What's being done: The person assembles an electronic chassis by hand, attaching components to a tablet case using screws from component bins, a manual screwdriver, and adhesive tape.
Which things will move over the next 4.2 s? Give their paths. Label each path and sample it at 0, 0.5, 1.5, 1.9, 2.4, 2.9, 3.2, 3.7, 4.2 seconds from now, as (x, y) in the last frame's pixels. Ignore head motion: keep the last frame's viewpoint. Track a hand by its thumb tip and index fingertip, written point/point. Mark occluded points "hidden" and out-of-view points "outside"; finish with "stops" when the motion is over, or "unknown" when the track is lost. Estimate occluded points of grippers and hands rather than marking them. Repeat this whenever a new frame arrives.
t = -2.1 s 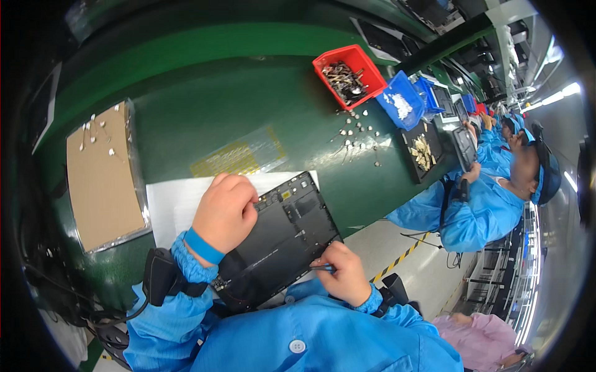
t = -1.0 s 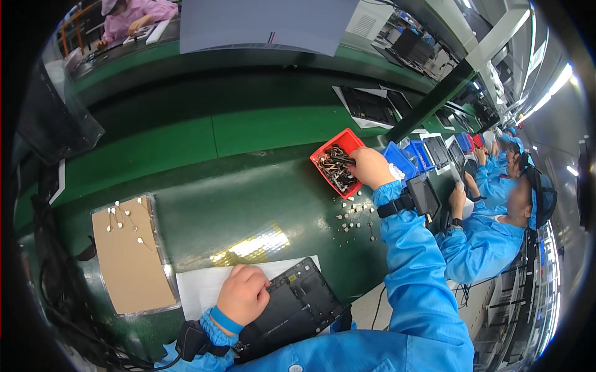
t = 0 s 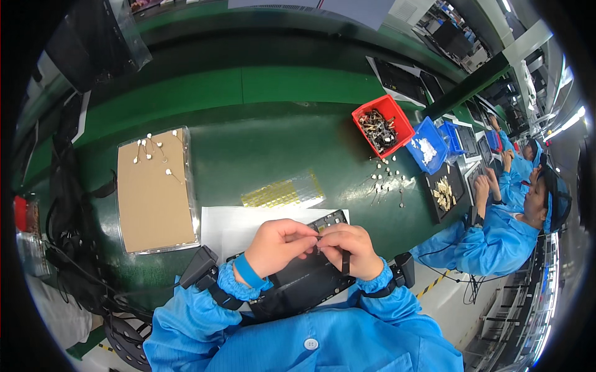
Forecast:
black tablet case: (303, 274) (307, 263) (310, 261) (309, 261) (246, 71) (192, 73) stops
white foam sheet: (228, 230) (228, 230) (228, 230) (232, 221) (254, 119) (240, 80) stops
black tablet case: (401, 81) (401, 81) (401, 81) (401, 81) (401, 81) (401, 81) (398, 70) (353, 70) (326, 13)
white foam sheet: (393, 94) (393, 94) (393, 94) (393, 94) (393, 94) (393, 94) (395, 80) (339, 76) (355, 61)
black tweezers: (346, 260) (360, 216) (348, 215) (364, 206) (400, 212) (391, 220) (392, 224) (384, 230) (400, 210)
small flex cable: (318, 239) (343, 211) hidden hidden hidden hidden hidden hidden hidden
left hand: (311, 241)/(315, 235) (295, 238)/(296, 225) (284, 232)/(287, 227) (286, 227)/(292, 221) (204, 55)/(201, 53) (321, 80)/(330, 77) (347, 90)/(347, 89) (296, 47)/(290, 50) outside
right hand: (321, 249)/(322, 244) (346, 215)/(346, 212) (344, 218)/(347, 211) (350, 208)/(352, 206) (397, 200)/(388, 202) (384, 210)/(370, 212) (381, 214)/(369, 216) (368, 218)/(369, 215) (395, 210)/(397, 209)

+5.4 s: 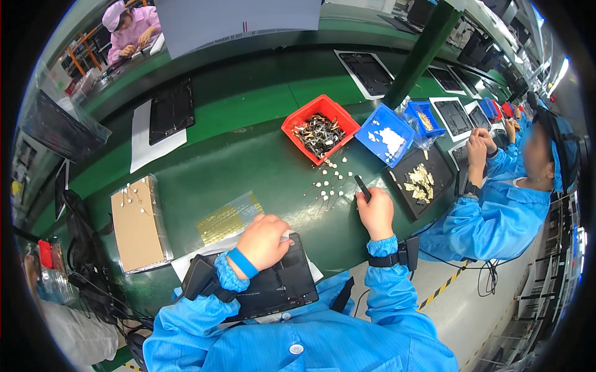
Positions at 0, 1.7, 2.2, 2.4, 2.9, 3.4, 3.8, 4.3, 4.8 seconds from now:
black tablet case: (273, 282) (242, 285) (244, 283) (244, 282) (250, 279) (251, 279) (241, 282) stops
white foam sheet: (191, 263) (265, 228) stops
black tweezers: (362, 188) (305, 313) (301, 312) (298, 307) (324, 129) (352, 103) (314, 188) (291, 174) (327, 217)
small flex cable: hidden hidden hidden hidden hidden (327, 116) (288, 196) (254, 179) (254, 179)
left hand: (287, 242)/(287, 231) (257, 250)/(254, 232) (260, 247)/(257, 230) (258, 251)/(253, 233) (258, 256)/(253, 238) (259, 256)/(254, 240) (248, 245)/(247, 237) stops
right hand: (358, 196)/(365, 197) (300, 308)/(297, 305) (297, 307)/(301, 309) (298, 304)/(304, 303) (327, 137)/(328, 131) (341, 118)/(344, 118) (310, 176)/(309, 173) (290, 181)/(292, 173) (308, 226)/(311, 224)

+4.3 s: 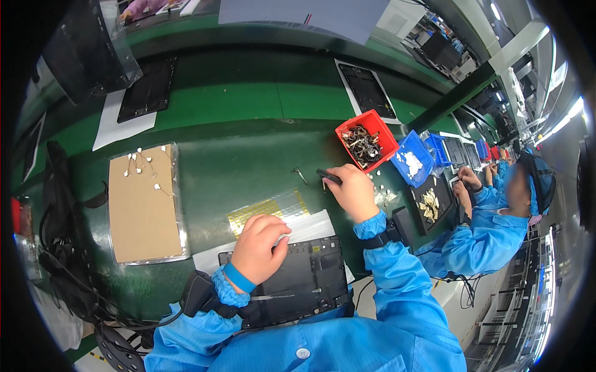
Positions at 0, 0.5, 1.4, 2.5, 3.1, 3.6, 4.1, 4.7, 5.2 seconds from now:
black tweezers: (330, 177) (363, 223) (349, 231) (335, 217) (335, 220) (337, 220) (337, 253) stops
left hand: (284, 240)/(286, 233) (284, 243)/(287, 235) (285, 244)/(285, 236) (288, 255)/(290, 227) unknown
right hand: (327, 183)/(331, 176) (343, 229)/(344, 228) (341, 236)/(348, 239) (315, 223)/(324, 215) (314, 223)/(323, 218) (316, 222)/(323, 218) (318, 259)/(329, 251) (316, 256)/(327, 250) (314, 256)/(324, 251)

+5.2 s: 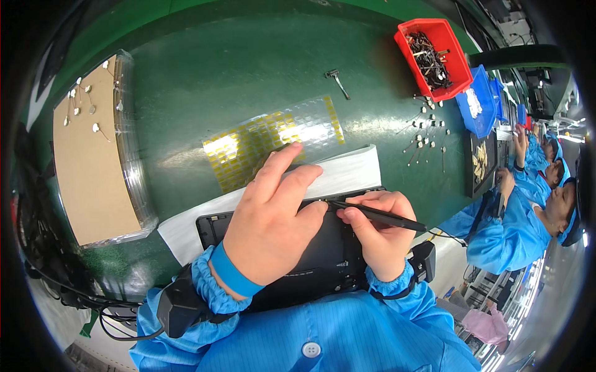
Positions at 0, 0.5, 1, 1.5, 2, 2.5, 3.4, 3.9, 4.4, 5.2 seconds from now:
black tablet case: (303, 256) (302, 256) (299, 253) (300, 253) outside outside outside stops
white foam sheet: (348, 171) (348, 171) (348, 171) (352, 182) (256, 62) (225, 5) outside stops
black tweezers: (380, 215) (378, 218) (374, 219) (407, 242) (446, 192) (441, 191) (434, 152) (443, 169) (434, 166) (441, 170)
bunch of wired coin motors: (78, 100) (78, 100) (78, 100) (78, 100) (78, 100) (78, 100) (78, 100) (78, 100) (78, 100) (89, 86)
left hand: (303, 215)/(317, 209) (286, 214)/(298, 181) (279, 214)/(283, 192) (291, 219)/(286, 212) outside outside (339, 244)/(357, 224) (277, 231)/(293, 213) (62, 147)/(60, 139) (83, 99)/(80, 103)
right hand: (346, 215)/(362, 208) (346, 216)/(366, 209) (339, 215)/(356, 210) (377, 230)/(406, 229) (437, 177)/(448, 182) (428, 174)/(442, 177) (428, 155)/(434, 148) (433, 164)/(437, 164) (424, 156)/(424, 159) (433, 160)/(432, 162)

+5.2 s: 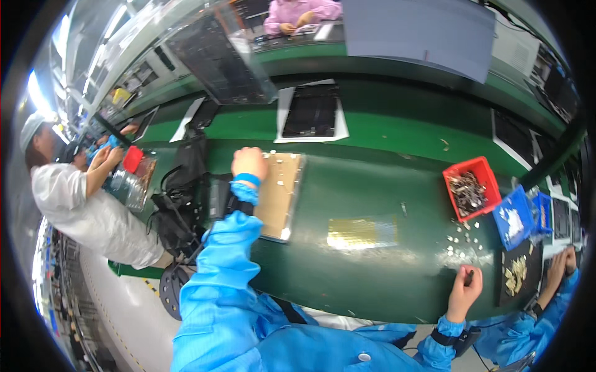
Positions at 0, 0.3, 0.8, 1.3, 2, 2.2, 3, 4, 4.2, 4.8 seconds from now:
black tweezers: (468, 277) (485, 291) (487, 293) (468, 266) (469, 258) (464, 264) (474, 262) (487, 220) (486, 223) (467, 279)
bunch of wired coin motors: (266, 155) (345, 187) (457, 236) (452, 253) stops
left hand: (259, 160)/(255, 159) (326, 194)/(327, 193) (455, 260)/(456, 259) (447, 277)/(455, 267) (447, 283)/(458, 269) (448, 282)/(458, 268) (451, 282)/(460, 271) (453, 288)/(459, 274) (453, 290)/(457, 277) (450, 294)/(451, 286)
right hand: (463, 269)/(462, 271) (479, 279)/(479, 277) (482, 280)/(482, 277) (466, 269)/(469, 259) (464, 258)/(468, 254) (462, 263)/(465, 257) (473, 262)/(475, 257) (486, 222)/(487, 216) (483, 227)/(485, 218) (462, 278)/(467, 270)

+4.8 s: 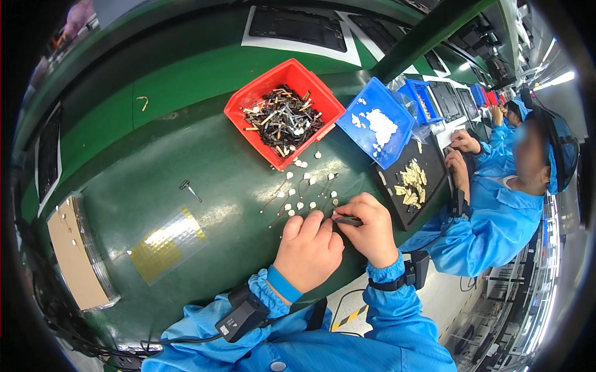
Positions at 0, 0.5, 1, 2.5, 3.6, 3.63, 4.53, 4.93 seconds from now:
black tablet case: (296, 28) (296, 28) (296, 28) (296, 28) (296, 28) (296, 28) (183, 40) hidden
white foam sheet: (295, 47) (295, 47) (295, 47) (295, 47) (295, 47) (295, 47) (207, 80) hidden
black tweezers: (347, 220) (339, 227) (319, 116) (393, 249) (317, 261) (312, 258) (288, 251) hidden
left hand: (334, 248)/(329, 241) (333, 250)/(327, 247) (337, 249)/(331, 240) (313, 273)/(327, 253) (228, 142)/(231, 140) (209, 119)/(213, 115) (143, 46)/(125, 56) unknown
right hand: (341, 221)/(341, 210) (337, 222)/(340, 215) (331, 123)/(326, 113) (353, 257)/(352, 262) (284, 233)/(286, 229) (281, 233)/(282, 229) (268, 228)/(269, 227) (333, 192)/(335, 193)

